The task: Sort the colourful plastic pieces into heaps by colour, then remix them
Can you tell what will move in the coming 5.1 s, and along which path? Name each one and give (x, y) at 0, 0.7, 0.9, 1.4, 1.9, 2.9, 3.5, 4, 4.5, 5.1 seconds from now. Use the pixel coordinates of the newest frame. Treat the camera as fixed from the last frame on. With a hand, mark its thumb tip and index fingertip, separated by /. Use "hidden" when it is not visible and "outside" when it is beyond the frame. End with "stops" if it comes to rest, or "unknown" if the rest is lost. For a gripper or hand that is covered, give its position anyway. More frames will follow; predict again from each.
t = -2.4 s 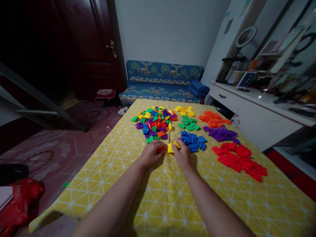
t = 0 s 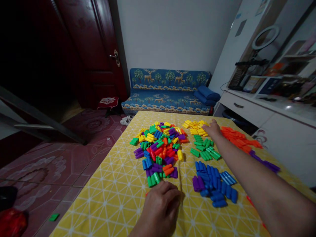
yellow plastic piece: (180, 155) (180, 155) (180, 155) (180, 155) (180, 155) (194, 131) hidden hidden hidden hidden
green plastic piece: hidden hidden hidden hidden hidden hidden (168, 157) (166, 182) (169, 188) (169, 189)
left hand: (179, 199)/(186, 199) (177, 197)/(183, 200) (176, 199)/(178, 206) (179, 198)/(183, 197) (180, 199)/(184, 199) (169, 189)/(175, 192) (154, 181)/(150, 165) (148, 182)/(150, 170) (154, 181)/(155, 171) (161, 186)/(163, 174)
right hand: (203, 125)/(210, 120) (184, 185)/(180, 180) (179, 197)/(172, 190) (185, 198)/(182, 181) (190, 184)/(183, 171) (193, 135)/(191, 134) (167, 166)/(167, 153) (163, 186)/(162, 169) (170, 186)/(169, 166) (171, 189)/(167, 179)

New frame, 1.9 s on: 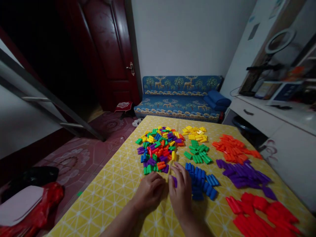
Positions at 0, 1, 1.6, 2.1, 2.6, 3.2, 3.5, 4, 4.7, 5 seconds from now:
yellow plastic piece: (174, 156) (189, 136) hidden hidden hidden hidden hidden hidden hidden hidden
green plastic piece: hidden hidden (162, 155) (157, 173) (157, 176) (156, 176) (193, 149) hidden hidden hidden
left hand: (163, 185)/(167, 186) (156, 176)/(160, 180) (148, 172)/(146, 159) (143, 171)/(146, 163) (147, 171)/(150, 164) (151, 174)/(154, 166) (148, 170)/(152, 166) (144, 170)/(148, 165) (148, 180)/(152, 169) (144, 173)/(147, 171)
right hand: (172, 176)/(169, 165) (187, 139)/(186, 138) (159, 162)/(161, 152) (154, 175)/(155, 163) (158, 175)/(159, 161) (158, 177)/(155, 170) (191, 152)/(194, 147) (159, 180)/(155, 168) (158, 178)/(156, 171) (161, 174)/(159, 169)

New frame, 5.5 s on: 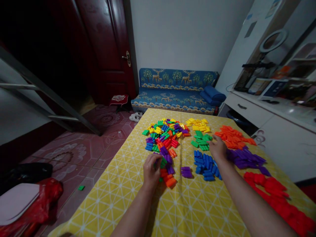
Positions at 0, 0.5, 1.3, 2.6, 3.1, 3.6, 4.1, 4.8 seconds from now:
orange plastic piece: (172, 153) (172, 153) (172, 153) (170, 152) (171, 153) (211, 144) (238, 139) hidden
left hand: (160, 159)/(163, 158) (157, 159)/(159, 156) (159, 160)/(161, 158) (159, 160)/(161, 158) (158, 159)/(161, 158) (159, 159)/(161, 158) (159, 159)/(161, 158) (157, 159)/(158, 153)
right hand: (208, 140)/(209, 136) (167, 164)/(164, 155) (165, 164)/(163, 160) (170, 157)/(167, 150) (173, 156)/(169, 152) (216, 139)/(210, 139) (254, 128)/(236, 128) (163, 157)/(157, 144)

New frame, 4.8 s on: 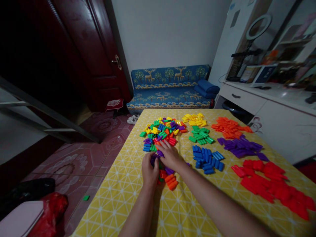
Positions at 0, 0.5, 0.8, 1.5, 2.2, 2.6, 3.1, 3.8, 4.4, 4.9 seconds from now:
purple plastic piece: hidden hidden hidden (169, 160) (167, 158) (174, 157) (238, 138) hidden hidden hidden
purple plastic piece: hidden hidden hidden hidden hidden (155, 162) (166, 157) (174, 163) (174, 163) (245, 142)
left hand: (156, 159)/(156, 153) (146, 155)/(149, 152) (152, 156)/(153, 154) (161, 162)/(161, 153) (163, 160)/(159, 151) (162, 160)/(162, 157) (164, 160)/(163, 157) (166, 164)/(167, 160) (168, 165)/(170, 163) (164, 161)/(166, 155)
right hand: (163, 157)/(155, 144) (177, 177)/(167, 167) (170, 171)/(165, 158) (169, 163)/(165, 156) (167, 161)/(165, 152) (174, 159)/(173, 155) (240, 137)/(243, 137) (185, 157)/(186, 156) (172, 169)/(170, 161) (242, 142)/(241, 139)

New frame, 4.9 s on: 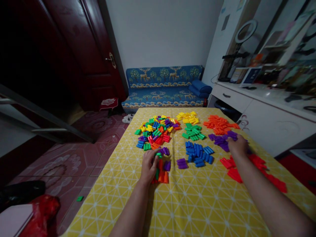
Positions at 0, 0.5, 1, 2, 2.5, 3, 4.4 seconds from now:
green plastic piece: (159, 155) (160, 156) (176, 139) hidden hidden hidden hidden
purple plastic piece: (166, 151) (166, 151) (166, 151) (160, 152) (160, 155) (160, 156) (222, 142)
purple plastic piece: (167, 166) (167, 166) (167, 166) hidden hidden hidden (167, 159)
orange plastic piece: (164, 177) (164, 177) (164, 177) hidden hidden hidden (162, 165)
left hand: (158, 156)/(160, 150) (157, 156)/(157, 154) (151, 153)/(151, 147) (153, 156)/(152, 148) (156, 163)/(160, 151) (154, 162)/(157, 151) (166, 168)/(168, 158)
right hand: (229, 136)/(228, 134) (175, 154)/(171, 146) (179, 140)/(178, 138) (161, 156)/(159, 145) (164, 158)/(160, 150) (161, 159)/(157, 150) (213, 144)/(215, 139)

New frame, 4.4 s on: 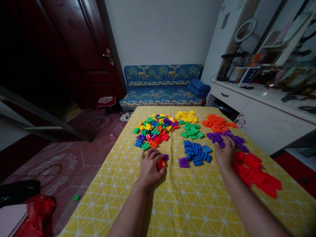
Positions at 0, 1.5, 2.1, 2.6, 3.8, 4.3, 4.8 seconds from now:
purple plastic piece: (165, 158) (226, 141) hidden hidden hidden hidden hidden
orange plastic piece: (161, 164) (152, 153) (161, 158) (193, 154) hidden hidden hidden
purple plastic piece: (184, 163) (184, 163) (184, 163) (184, 163) (184, 163) (180, 162) (176, 162)
left hand: (164, 167)/(167, 157) (153, 154)/(155, 151) (160, 158)/(160, 154) (159, 157)/(161, 157) (157, 156)/(159, 157) (154, 154)/(156, 155) (155, 154)/(157, 157)
right hand: (212, 143)/(213, 138) (221, 141)/(229, 137) (168, 159)/(168, 148) (193, 155)/(194, 149) unknown

